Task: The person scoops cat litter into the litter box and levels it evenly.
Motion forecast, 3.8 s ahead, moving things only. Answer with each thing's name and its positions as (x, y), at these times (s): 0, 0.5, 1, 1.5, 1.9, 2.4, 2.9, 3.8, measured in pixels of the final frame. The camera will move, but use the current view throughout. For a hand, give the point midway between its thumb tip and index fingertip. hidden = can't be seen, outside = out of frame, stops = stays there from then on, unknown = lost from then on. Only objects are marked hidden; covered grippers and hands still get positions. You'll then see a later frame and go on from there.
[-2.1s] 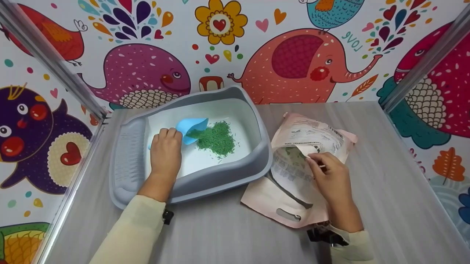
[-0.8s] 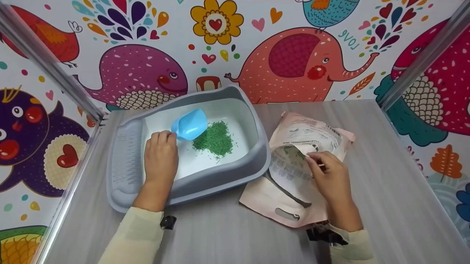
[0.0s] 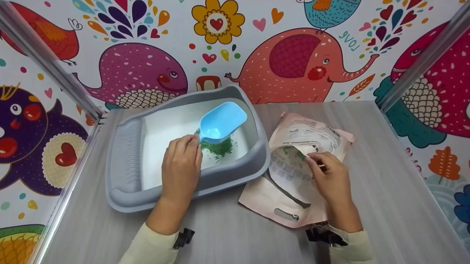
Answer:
blue plastic scoop: (218, 125) (242, 130) (259, 140) (274, 157) (279, 167) (281, 178) (284, 181) (297, 168)
left hand: (198, 144) (219, 151) (234, 162) (248, 177) (254, 186) (259, 194) (265, 191) (287, 178)

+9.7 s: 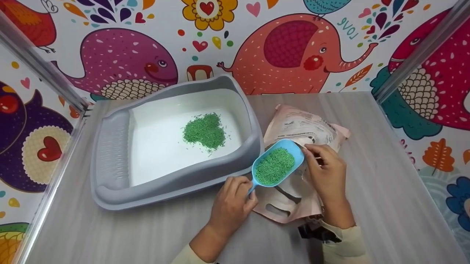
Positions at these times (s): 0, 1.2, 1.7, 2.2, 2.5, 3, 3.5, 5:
blue plastic scoop: (275, 166) (259, 140) (239, 130) (225, 123) (214, 121) (196, 120) (179, 122) (175, 136)
left hand: (251, 191) (236, 171) (220, 161) (208, 155) (198, 153) (182, 150) (165, 149) (162, 153)

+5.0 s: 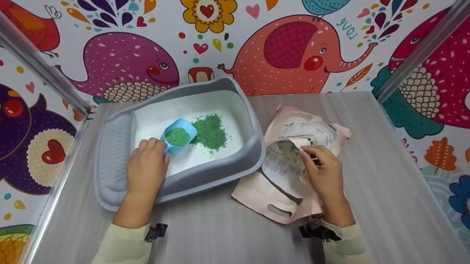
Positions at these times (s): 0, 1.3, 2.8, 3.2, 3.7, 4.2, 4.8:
blue plastic scoop: (177, 137) (180, 138) (178, 133) (191, 129) (196, 136) (197, 138) (191, 133)
left hand: (164, 155) (165, 153) (165, 151) (175, 146) (180, 149) (181, 151) (177, 146)

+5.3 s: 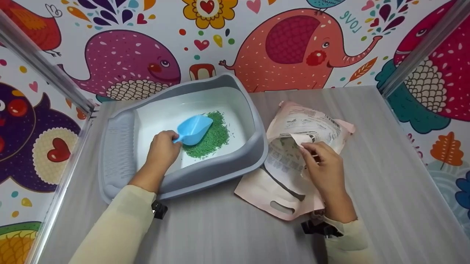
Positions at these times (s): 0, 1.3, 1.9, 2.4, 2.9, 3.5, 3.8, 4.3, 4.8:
blue plastic scoop: (192, 131) (204, 128) (207, 128) (210, 134) (207, 140) (193, 137) (189, 132) (201, 128) (208, 134)
left hand: (178, 144) (190, 138) (192, 139) (193, 143) (187, 151) (175, 149) (172, 143) (185, 138) (190, 144)

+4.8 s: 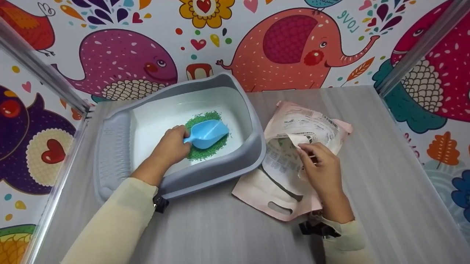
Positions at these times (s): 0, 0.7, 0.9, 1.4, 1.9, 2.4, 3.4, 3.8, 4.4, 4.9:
blue plastic scoop: (205, 135) (204, 124) (206, 123) (220, 136) (226, 159) (222, 194) (201, 207) (200, 209) (195, 209) (195, 209)
pink cat litter bag: (294, 158) (294, 158) (293, 158) (293, 158) (293, 158) (294, 158) (295, 160) (301, 162) (309, 166) (308, 167)
left hand: (187, 144) (184, 141) (183, 144) (193, 157) (197, 179) (192, 207) (180, 218) (192, 212) (275, 189) (279, 171)
right hand: (298, 152) (298, 152) (298, 152) (298, 152) (297, 152) (298, 152) (301, 157) (313, 167) (325, 177) (322, 185)

